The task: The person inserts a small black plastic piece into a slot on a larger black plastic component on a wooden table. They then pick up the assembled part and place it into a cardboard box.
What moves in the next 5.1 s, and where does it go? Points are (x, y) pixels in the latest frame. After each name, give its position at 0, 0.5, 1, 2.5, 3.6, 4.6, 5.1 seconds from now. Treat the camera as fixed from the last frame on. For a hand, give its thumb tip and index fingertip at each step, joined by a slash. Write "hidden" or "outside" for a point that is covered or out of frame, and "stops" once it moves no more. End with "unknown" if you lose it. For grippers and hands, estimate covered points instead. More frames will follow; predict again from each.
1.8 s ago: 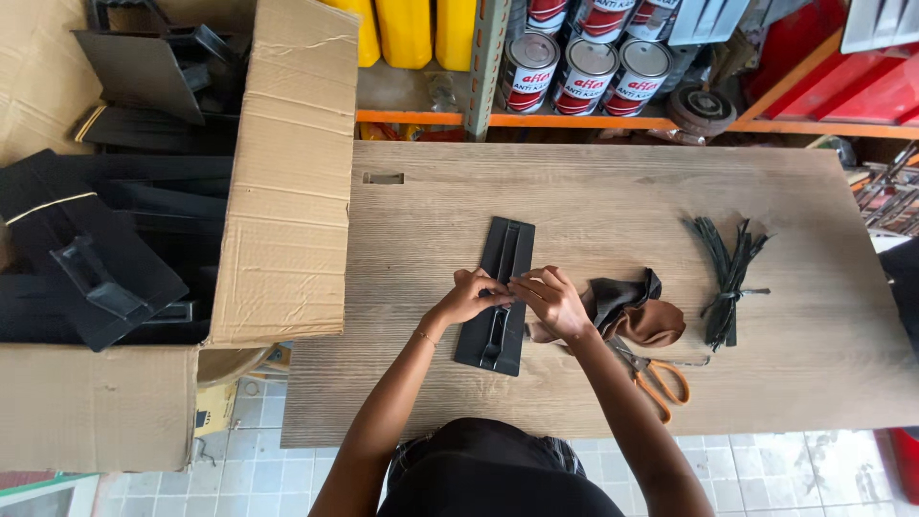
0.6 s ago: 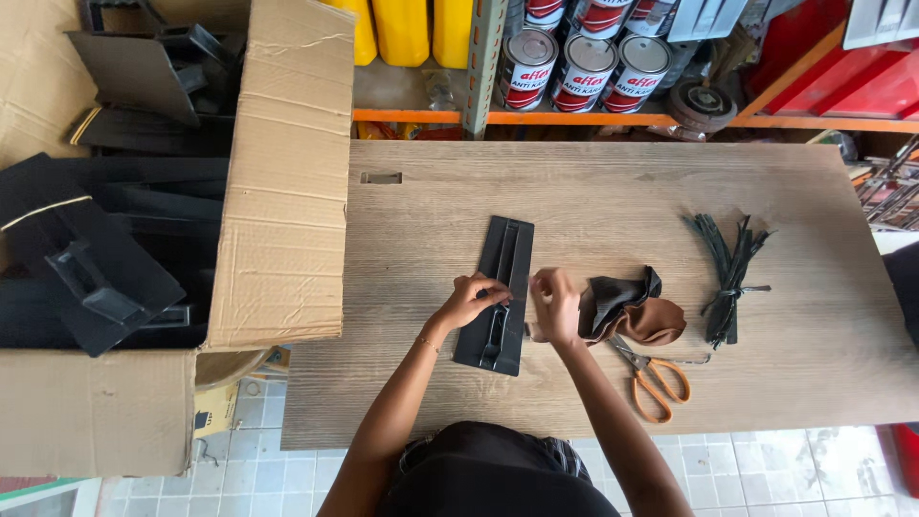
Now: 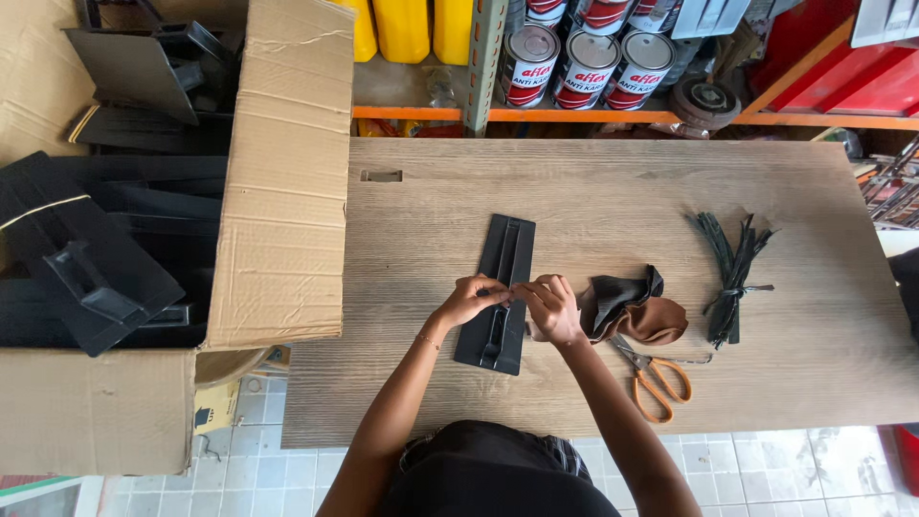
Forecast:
right hand: (523, 291)/(514, 289) (521, 292)/(525, 301) (525, 294)/(533, 309) (522, 291)/(528, 313) (521, 301)/(521, 306) (494, 303)/(497, 303) (495, 299)/(503, 282)

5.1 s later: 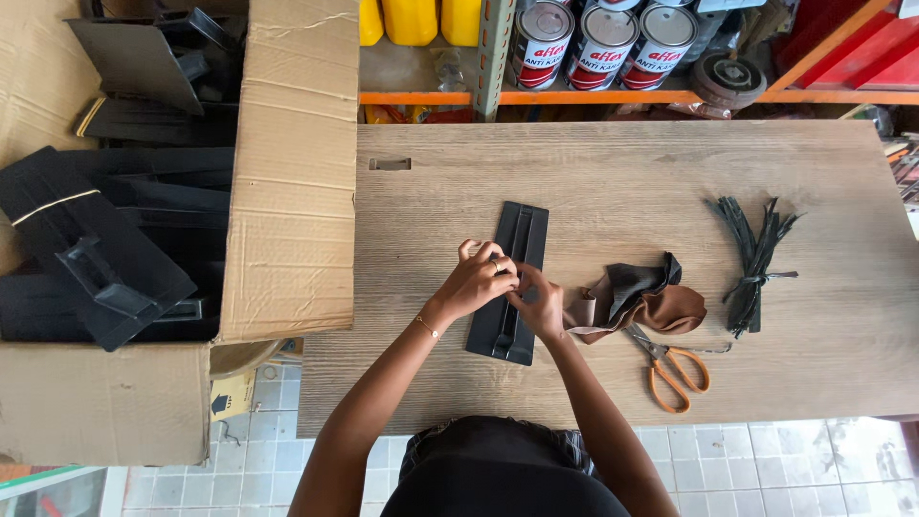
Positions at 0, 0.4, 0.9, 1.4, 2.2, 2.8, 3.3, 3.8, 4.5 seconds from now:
right hand: (507, 290)/(516, 272) (503, 298)/(511, 292) (512, 292)/(511, 294) (527, 279)/(515, 281) (524, 282)/(527, 285) (501, 291)/(506, 288) (503, 288)/(499, 291) (507, 302)/(513, 291) (500, 299)/(508, 292)

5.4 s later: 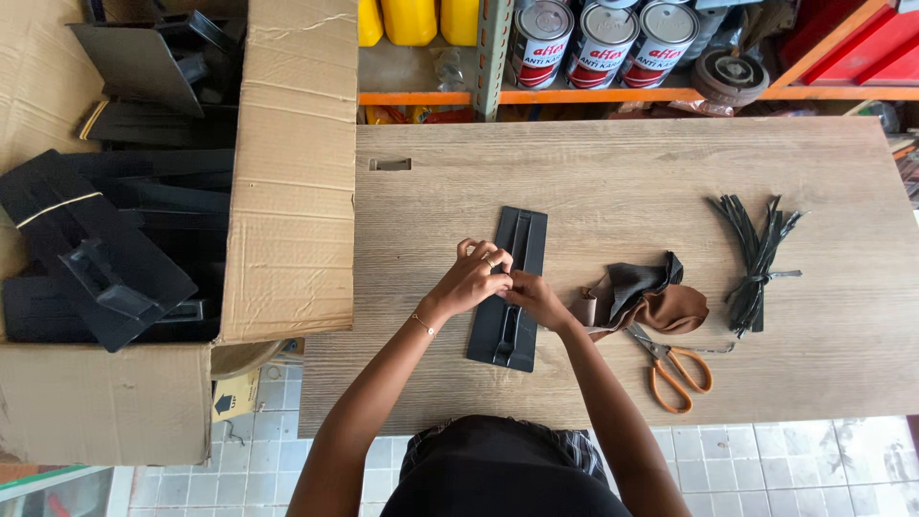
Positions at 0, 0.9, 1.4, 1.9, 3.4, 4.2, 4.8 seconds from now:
thin black plastic tie: (510, 290) (515, 291) (518, 294) (511, 280) (518, 298) (523, 291) (528, 290)
left hand: (502, 289)/(503, 285) (510, 289)/(509, 286) (512, 293)/(512, 290) (507, 284)/(498, 279) (521, 293)/(517, 289) (522, 290)/(519, 288) (534, 290)/(528, 286)
right hand: (499, 294)/(504, 299) (514, 290)/(510, 292) (515, 289)/(511, 296) (506, 302)/(511, 270) (521, 305)/(516, 306) (516, 288)/(527, 292) (521, 295)/(524, 292)

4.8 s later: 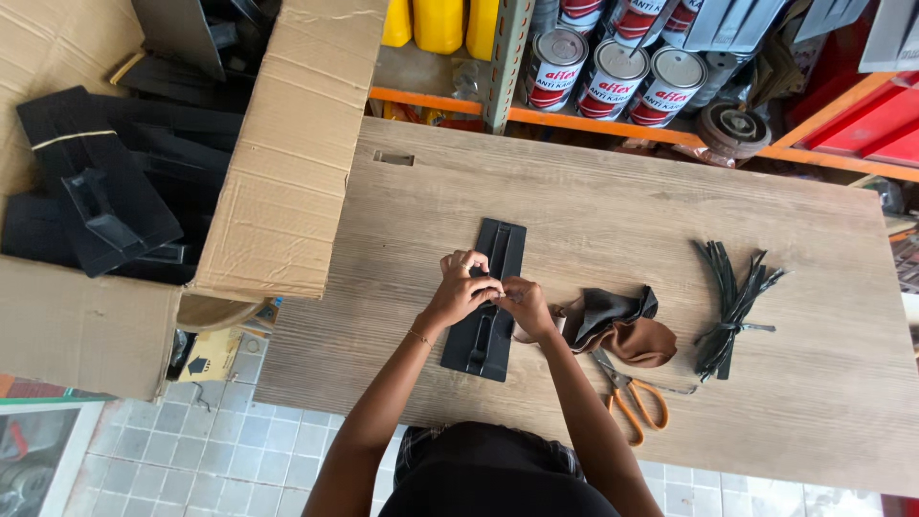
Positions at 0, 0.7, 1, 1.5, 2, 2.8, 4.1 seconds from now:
right hand: (490, 299)/(494, 297) (499, 297)/(495, 293) (499, 300)/(495, 297) (504, 290)/(501, 290) (507, 286)/(507, 283) (489, 297)/(494, 296) (487, 303)/(502, 304)

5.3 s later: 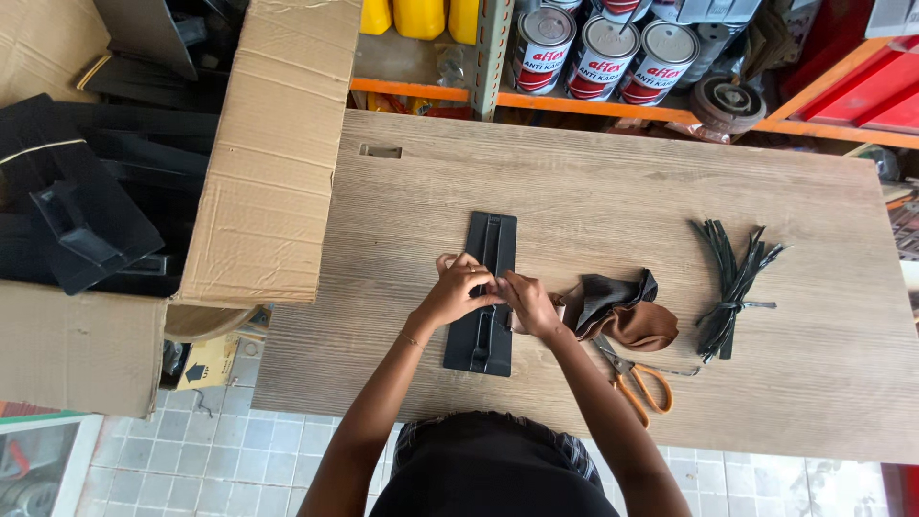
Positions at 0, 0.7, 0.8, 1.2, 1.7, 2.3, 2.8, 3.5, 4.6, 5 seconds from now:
right hand: (498, 281)/(504, 296) (498, 291)/(492, 284) (500, 288)/(494, 284) (503, 286)/(498, 286) (495, 296)/(491, 290) (504, 291)/(501, 292) (503, 294)/(506, 293) (483, 299)/(490, 294) (489, 298)/(483, 292) (484, 304)/(492, 290)

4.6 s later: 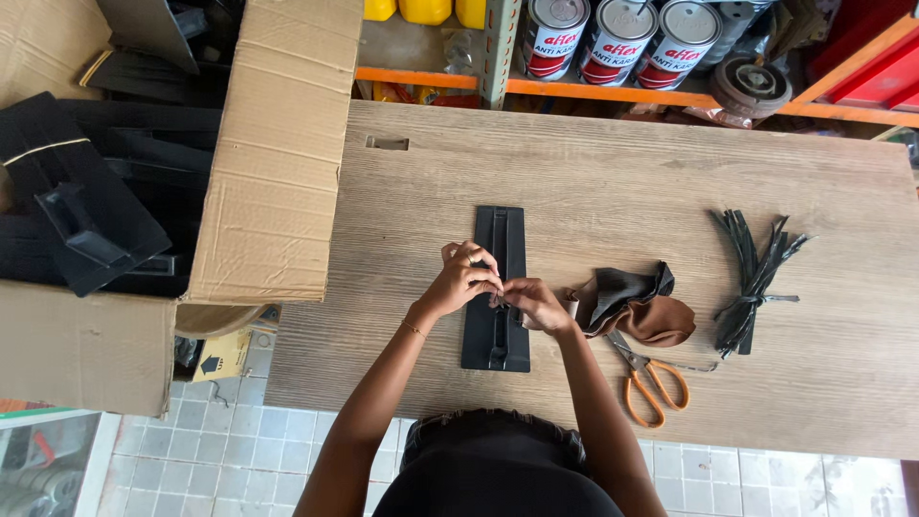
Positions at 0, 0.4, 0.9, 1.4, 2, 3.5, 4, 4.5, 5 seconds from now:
right hand: (500, 296)/(495, 290) (496, 303)/(504, 288) (511, 295)/(510, 295) (518, 295)/(515, 296) (500, 302)/(501, 303) (485, 317)/(498, 303) (495, 310)/(496, 300) (496, 299)/(495, 292) (493, 300)/(491, 292)

